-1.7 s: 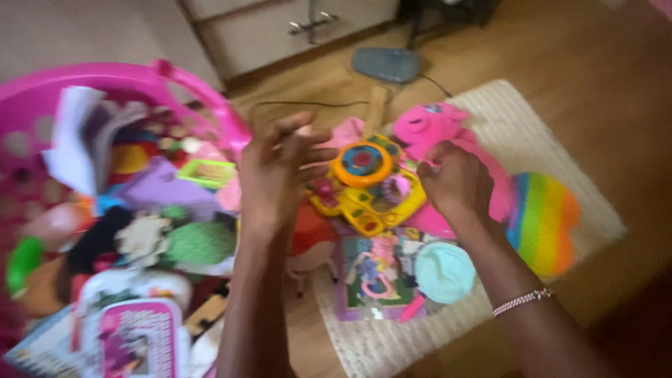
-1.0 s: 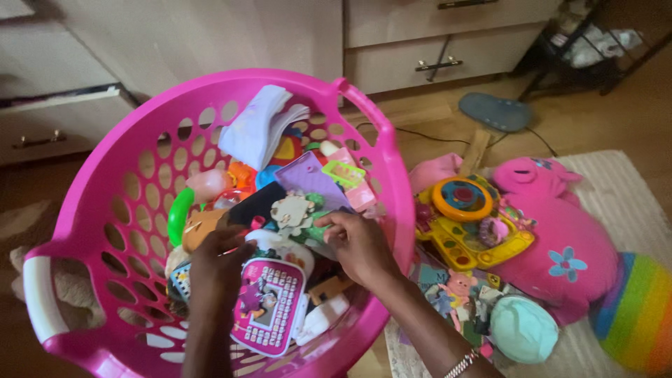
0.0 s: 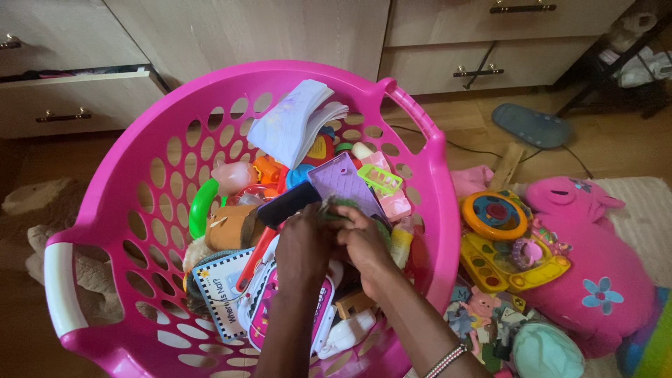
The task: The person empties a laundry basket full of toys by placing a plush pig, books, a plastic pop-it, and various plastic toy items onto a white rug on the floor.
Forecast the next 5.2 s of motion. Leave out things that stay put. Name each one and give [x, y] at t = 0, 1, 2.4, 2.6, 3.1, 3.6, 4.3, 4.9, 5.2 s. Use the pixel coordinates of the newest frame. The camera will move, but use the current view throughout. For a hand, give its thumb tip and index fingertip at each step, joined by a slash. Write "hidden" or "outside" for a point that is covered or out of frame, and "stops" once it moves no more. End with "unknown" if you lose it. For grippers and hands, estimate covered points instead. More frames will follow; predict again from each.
bunch of jigsaw puzzle pieces: [330, 215] [454, 176] [587, 316] [560, 331] [536, 326] [510, 321] stops
left hand: [329, 231]/[321, 211] [426, 191]/[431, 189] [532, 297]/[514, 287] [519, 281]/[507, 271] [508, 270]/[498, 263] [494, 263]/[485, 260] [526, 232]/[518, 228] [335, 162]/[331, 148] [382, 166]/[380, 158]
right hand: [342, 238]/[331, 208] [446, 195]/[454, 176] [561, 313]/[550, 297] [554, 339]/[552, 329] [531, 328]/[531, 327] [578, 362]/[576, 354] [661, 239]/[670, 234] [345, 215]/[343, 200] [311, 242]/[314, 212]

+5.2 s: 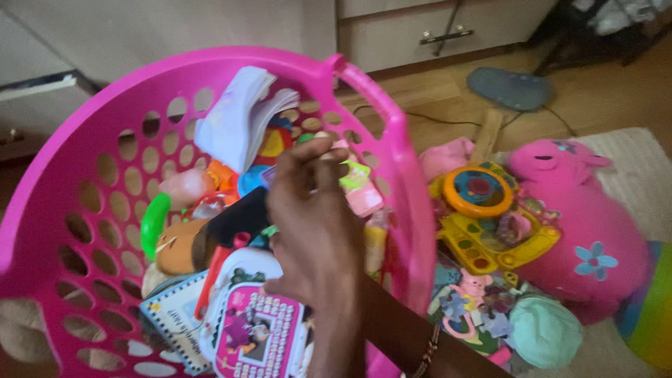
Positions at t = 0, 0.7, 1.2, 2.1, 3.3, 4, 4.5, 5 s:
purple jigsaw puzzle piece: [246, 332] [248, 313] [368, 306] [514, 297] hidden hidden hidden hidden
red ribbon strip: hidden hidden hidden hidden hidden [462, 247] [497, 244] [591, 226]
left hand: [328, 167]/[327, 157] [332, 153]/[336, 138] [314, 163]/[313, 150] [401, 291]/[396, 271] [313, 274]/[311, 254] [371, 260]/[374, 263] [475, 230]/[500, 221] [574, 235]/[537, 175]
right hand: [269, 256]/[269, 222] [262, 320]/[248, 266] [348, 228]/[339, 221] [559, 321]/[554, 318] [382, 290]/[381, 289] [584, 179]/[562, 181] [527, 256]/[518, 243] [554, 259]/[536, 232]

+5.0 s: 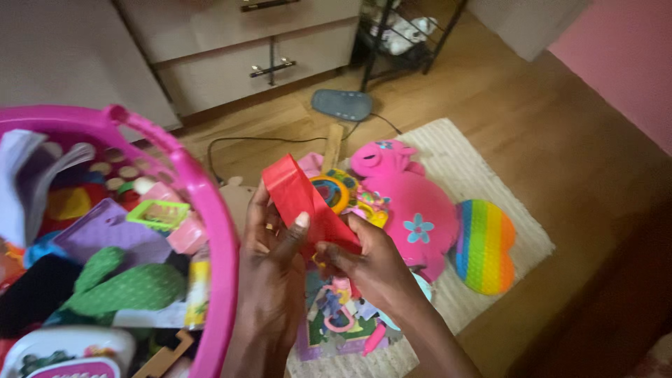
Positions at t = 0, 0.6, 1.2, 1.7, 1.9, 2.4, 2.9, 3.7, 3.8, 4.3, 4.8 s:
red ribbon strip: [307, 208] [354, 192] [469, 214] [423, 174] stops
pink and white toy tablets: [71, 357] [71, 357] [71, 357] [71, 357] [71, 357] [71, 357] [71, 357] outside outside outside [114, 290]
left hand: [307, 218]/[283, 175] [377, 214]/[352, 184] [361, 214]/[358, 198] [283, 221]/[286, 206] [228, 224]/[231, 207] [8, 282]/[36, 258] outside outside outside/[6, 348] [15, 304]/[59, 318] [101, 247]/[145, 249]
right hand: [318, 240]/[315, 221] [379, 223]/[372, 219] [475, 208]/[469, 204] [452, 196]/[434, 197] [420, 193]/[403, 194] [210, 259]/[211, 243] [157, 333]/[166, 274] outside/[139, 335] outside/[127, 346] [104, 303]/[129, 267] [221, 227]/[220, 232]

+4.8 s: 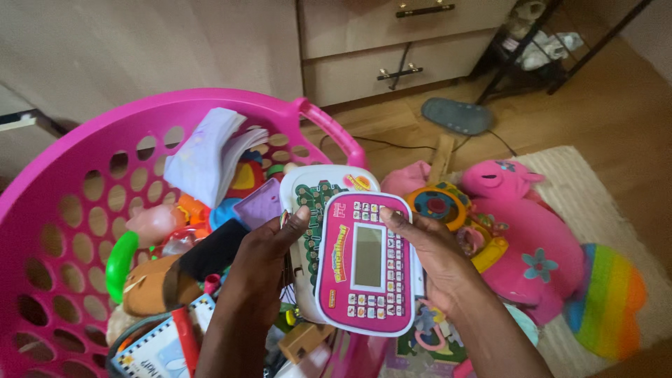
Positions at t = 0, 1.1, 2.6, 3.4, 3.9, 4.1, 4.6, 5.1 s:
pink and white toy tablets: [355, 254] [495, 238] [568, 304] [605, 289] stops
black phone: [213, 250] [213, 250] [213, 250] [213, 250] [213, 250] [213, 250] [200, 252] [256, 172]
left hand: [303, 212]/[324, 220] [452, 209]/[452, 218] [425, 230]/[434, 226] [403, 194]/[393, 181] [219, 212]/[205, 188] [155, 218]/[146, 198] [127, 226]/[114, 210] [250, 199]/[241, 183]
right hand: [387, 216]/[376, 219] [506, 212]/[488, 193] [599, 313]/[583, 310] [573, 182]/[591, 179] [293, 233]/[297, 207] [257, 258]/[248, 227] [220, 242]/[207, 227] [263, 187]/[265, 155]

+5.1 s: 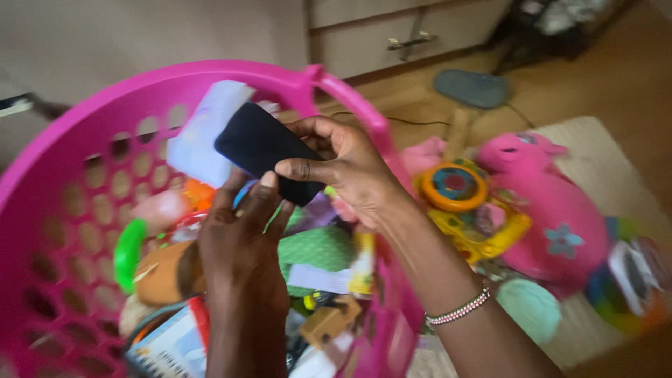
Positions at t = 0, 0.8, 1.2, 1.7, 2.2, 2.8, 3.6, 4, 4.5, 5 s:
black phone: [273, 153] [542, 247] [512, 295] [488, 307] stops
small spiral-bound picture book: [173, 347] [173, 347] [173, 347] [173, 347] [173, 347] [160, 350] [277, 283] [392, 259] [515, 260] [535, 225]
red plastic toy stick: [201, 320] [201, 320] [201, 320] [201, 320] [201, 320] [190, 319] [390, 217] [543, 310] [611, 327] [594, 299]
left hand: [267, 184]/[255, 166] [498, 218]/[480, 200] [504, 204]/[486, 188] [393, 181]/[384, 166] [131, 334]/[119, 327] [159, 364]/[141, 365] [240, 244]/[229, 237] [399, 206]/[391, 205] [463, 249]/[452, 238] [470, 261]/[462, 253]
right hand: [282, 170]/[281, 135] [551, 254]/[543, 248] [522, 300]/[514, 304] [522, 192]/[538, 178] [189, 305]/[196, 272] [187, 319]/[187, 282] [392, 175]/[380, 164] [504, 266]/[491, 260] [604, 281]/[596, 279] [621, 265]/[605, 265]

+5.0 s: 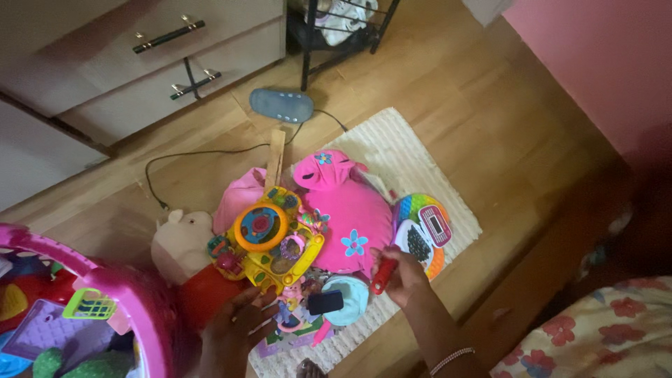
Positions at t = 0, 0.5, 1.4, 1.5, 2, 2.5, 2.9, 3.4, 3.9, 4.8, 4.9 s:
small spiral-bound picture book: [353, 215] [370, 180] stops
red plastic toy stick: [383, 275] [362, 233] [322, 196] stops
grey toy hose with blue ends: outside outside outside outside outside outside outside outside outside [331, 312] [370, 309]
left hand: [252, 306]/[256, 291] [246, 302]/[253, 293] outside outside outside outside outside outside outside [334, 368]/[332, 337] [360, 362]/[358, 330]
right hand: [385, 252]/[382, 250] [371, 246]/[362, 246] [184, 316]/[185, 306] [154, 334]/[154, 323] outside outside outside outside outside [349, 312]/[346, 302] [393, 301]/[385, 289]

